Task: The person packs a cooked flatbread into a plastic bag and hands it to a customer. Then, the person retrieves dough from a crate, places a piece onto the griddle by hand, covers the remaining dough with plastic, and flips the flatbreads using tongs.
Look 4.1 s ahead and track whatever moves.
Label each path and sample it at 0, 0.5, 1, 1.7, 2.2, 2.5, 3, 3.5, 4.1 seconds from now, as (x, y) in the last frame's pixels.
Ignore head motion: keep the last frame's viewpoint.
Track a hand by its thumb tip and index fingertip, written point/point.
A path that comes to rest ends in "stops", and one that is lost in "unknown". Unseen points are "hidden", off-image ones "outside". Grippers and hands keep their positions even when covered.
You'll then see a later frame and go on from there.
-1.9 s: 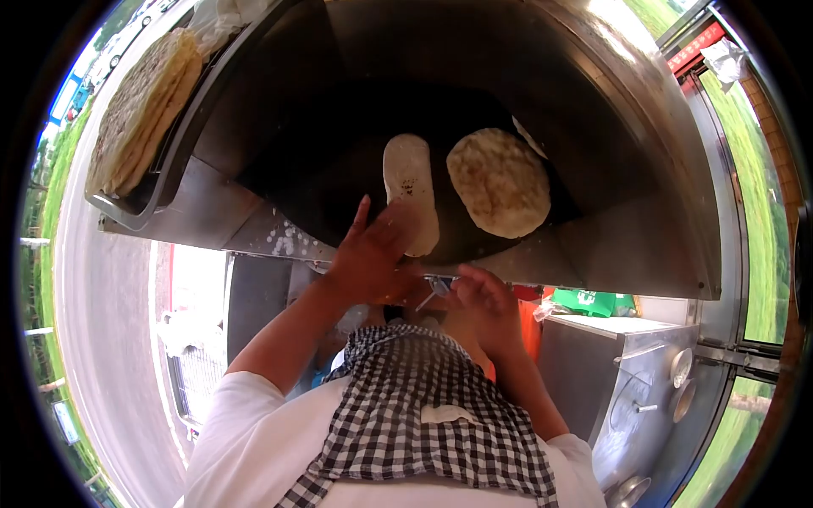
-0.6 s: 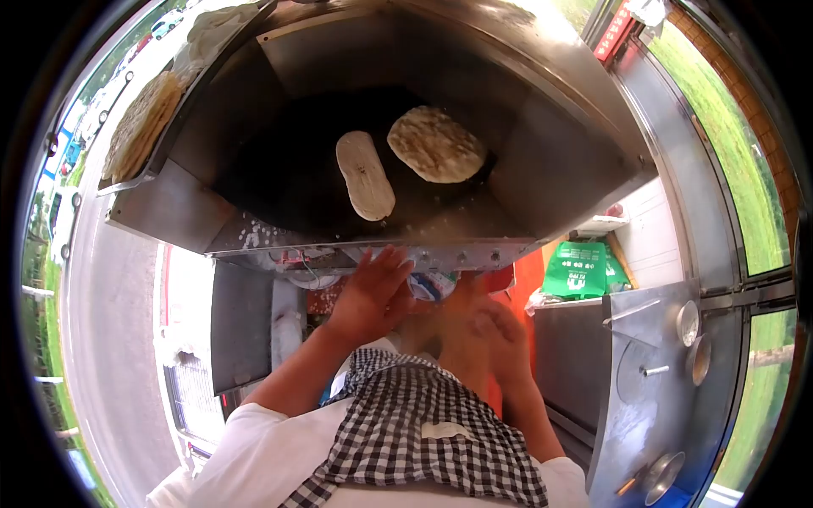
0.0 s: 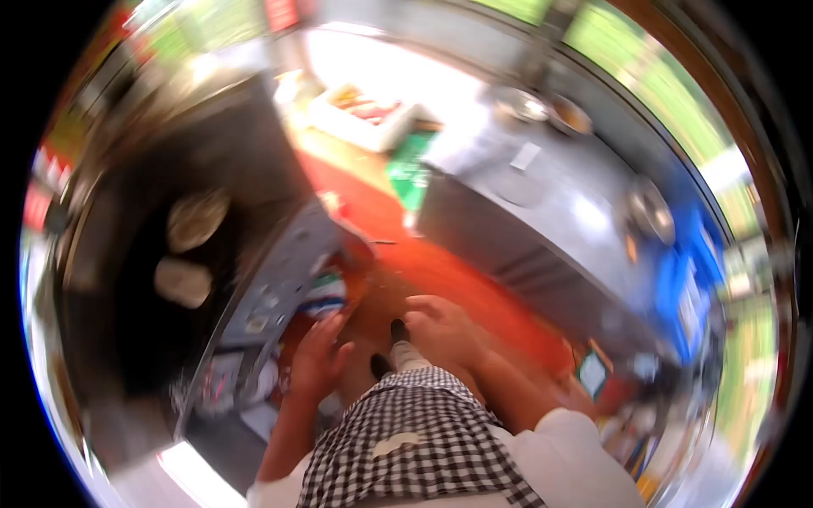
crumpled translucent white plastic sheeting: (690, 302) (690, 302) (690, 302) (690, 302) (693, 296) (690, 290) (698, 288) stops
left hand: (348, 348)/(340, 320) (508, 325)/(512, 302) (623, 316)/(624, 301) (695, 298)/(701, 291) (695, 289)/(694, 290) (696, 280)/(695, 277) (706, 298)/(708, 295) (707, 277)/(710, 275) (701, 277)/(703, 275)
right hand: (413, 317)/(410, 302) (591, 327)/(587, 318) (680, 343)/(676, 339) (702, 333)/(703, 334) (707, 319)/(708, 317) (706, 316)/(707, 312) (705, 300)/(704, 301) (695, 308)/(695, 303) (692, 312)/(694, 303)

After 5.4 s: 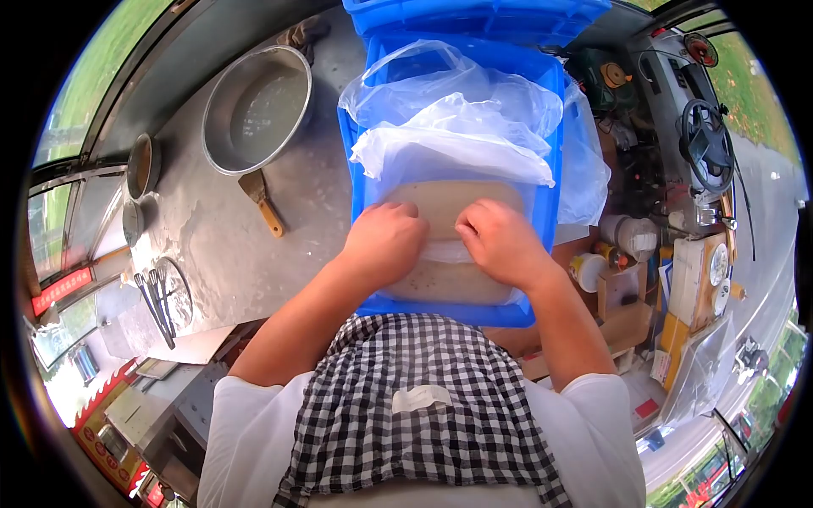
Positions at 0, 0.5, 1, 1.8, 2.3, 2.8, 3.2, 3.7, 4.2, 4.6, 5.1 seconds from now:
oblong raw dough piece: (445, 210) (452, 210) (457, 211) (471, 186) (467, 190) (470, 206) (482, 203) (490, 213) (492, 210) (457, 209) (461, 207)
left hand: (413, 240)/(413, 237) (413, 226)/(414, 226) (414, 238)/(416, 235) (433, 172)/(420, 174) (424, 161)/(415, 157) (438, 203)/(433, 201) (448, 194)/(448, 190) (456, 207)/(453, 204) (481, 220)/(488, 190) (526, 235)/(530, 219) (529, 224)/(527, 220)
right hand: (464, 229)/(466, 228) (482, 229)/(482, 222) (492, 230)/(492, 221) (513, 193)/(511, 185) (515, 189)/(516, 173) (504, 206)/(504, 195) (517, 218)/(518, 205) (526, 207)/(529, 200) (562, 219)/(568, 207) (570, 227)/(575, 218) (575, 234)/(579, 225)

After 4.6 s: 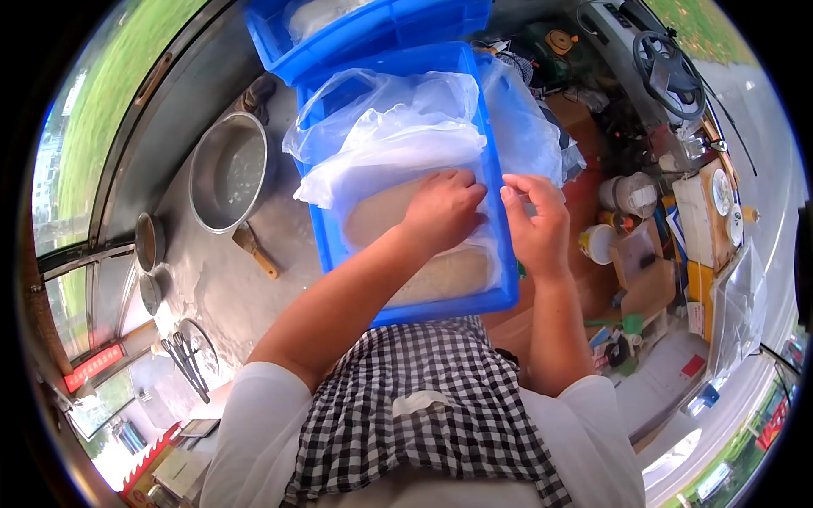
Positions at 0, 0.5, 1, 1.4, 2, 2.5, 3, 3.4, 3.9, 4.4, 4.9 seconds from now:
oblong raw dough piece: (401, 210) (405, 207) (426, 207) (399, 214) (395, 228) (407, 234) (416, 264) (372, 261) (297, 248) (374, 240) (405, 225)
crumpled translucent white plastic sheeting: (391, 144) (391, 144) (390, 144) (371, 137) (387, 129) (389, 148) (350, 158) (327, 147) (281, 148) (339, 150) (331, 141)
left hand: (480, 215)/(479, 199) (481, 204)/(478, 201) (337, 172)/(337, 171) (275, 135)/(278, 132) (350, 171)/(349, 146) (317, 174)/(317, 155) (377, 234)/(395, 233) (300, 210)/(349, 191) (271, 222)/(313, 204) (346, 230)/(378, 220) (331, 207)/(360, 195)
right hand: (508, 191)/(510, 181) (517, 196)/(518, 186) (502, 193)/(502, 182) (421, 202)/(423, 183) (422, 216)/(426, 207) (442, 237)/(450, 226) (453, 258)/(464, 239) (429, 257)/(440, 230) (334, 244)/(364, 198) (397, 237)/(397, 197) (444, 208)/(429, 193)

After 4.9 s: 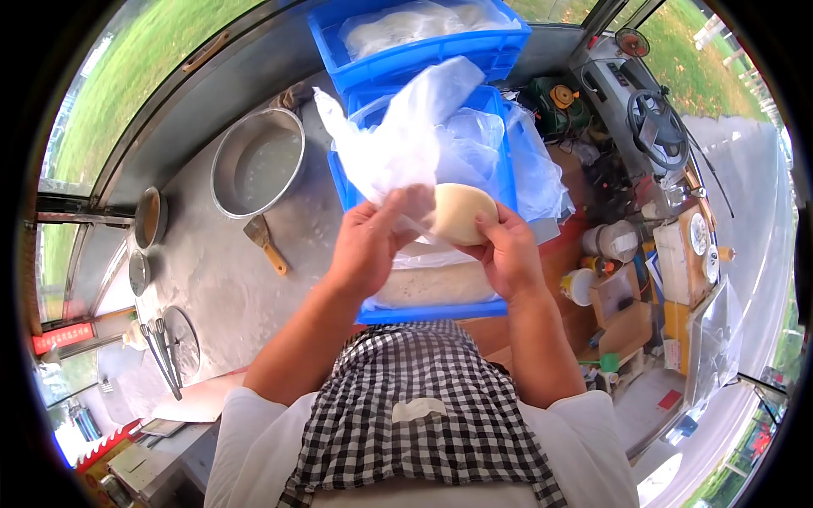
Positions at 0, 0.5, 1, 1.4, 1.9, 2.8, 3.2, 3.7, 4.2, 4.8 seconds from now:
oblong raw dough piece: (457, 213) (553, 205) (601, 237) (329, 367) (212, 418) (246, 507) outside outside outside outside
crumpled translucent white plastic sheeting: (400, 140) (363, 142) (425, 181) (393, 172) stops
left hand: (397, 190)/(418, 188) (313, 155)/(331, 158) (399, 202)/(365, 173) (278, 302)/(306, 316) (203, 447)/(199, 426) outside outside outside outside outside
right hand: (481, 210)/(467, 199) (592, 209)/(581, 193) (648, 243)/(638, 209) (403, 382)/(372, 295) (202, 436)/(195, 421) (230, 507)/(232, 505) outside outside outside outside

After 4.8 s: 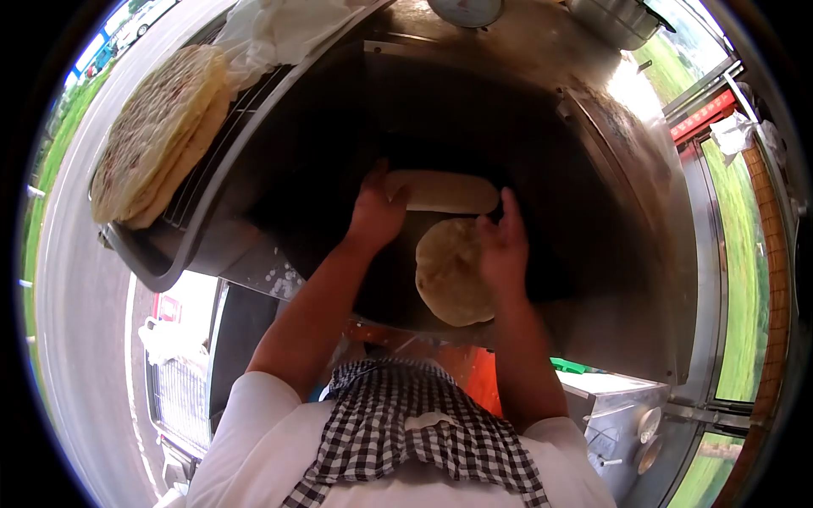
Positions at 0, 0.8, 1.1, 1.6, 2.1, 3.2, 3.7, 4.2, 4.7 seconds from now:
oblong raw dough piece: (441, 192) (447, 188) (457, 185) (457, 185) (457, 185) (457, 185) (457, 185) hidden hidden
left hand: (398, 185)/(387, 164) (427, 225)/(421, 191) (398, 248)/(398, 207) (334, 284)/(329, 250) (362, 319)/(357, 287) (456, 469)/(473, 457) (484, 502)/(501, 495) outside outside
right hand: (484, 219)/(505, 194) (448, 230)/(466, 205) (441, 257)/(455, 225) (416, 307)/(428, 274) (429, 356)/(436, 327) (470, 467)/(478, 455) outside outside outside

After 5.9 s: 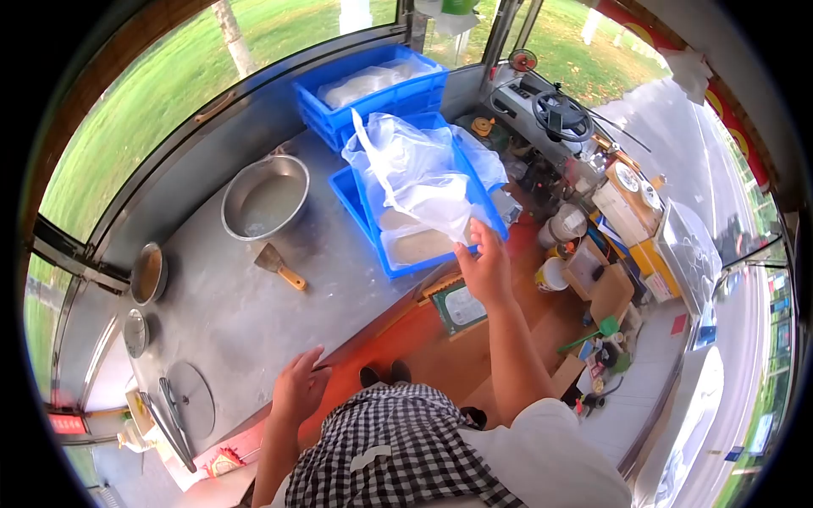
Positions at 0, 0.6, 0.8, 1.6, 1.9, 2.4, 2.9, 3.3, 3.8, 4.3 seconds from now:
crumpled translucent white plastic sheeting: (417, 178) (400, 158) (399, 154) (405, 163) (397, 165) (392, 165) (297, 132) (269, 115) (316, 187) (376, 200)
left hand: (328, 371)/(320, 350) (331, 277)/(325, 253) (352, 214)/(345, 188) (385, 167)/(383, 155) (378, 158)/(375, 150) (371, 148)/(366, 143) (318, 104)/(320, 98) (309, 74)/(322, 63) (323, 164)/(325, 160) (366, 181)/(358, 174)
right hand: (458, 247)/(473, 221) (423, 205)/(436, 172) (419, 190)/(430, 162) (436, 166)/(440, 151) (449, 157)/(457, 142) (467, 177)/(471, 175) (466, 172)/(469, 175) (468, 161)/(477, 145) (438, 137)/(441, 122) (421, 139)/(419, 134)

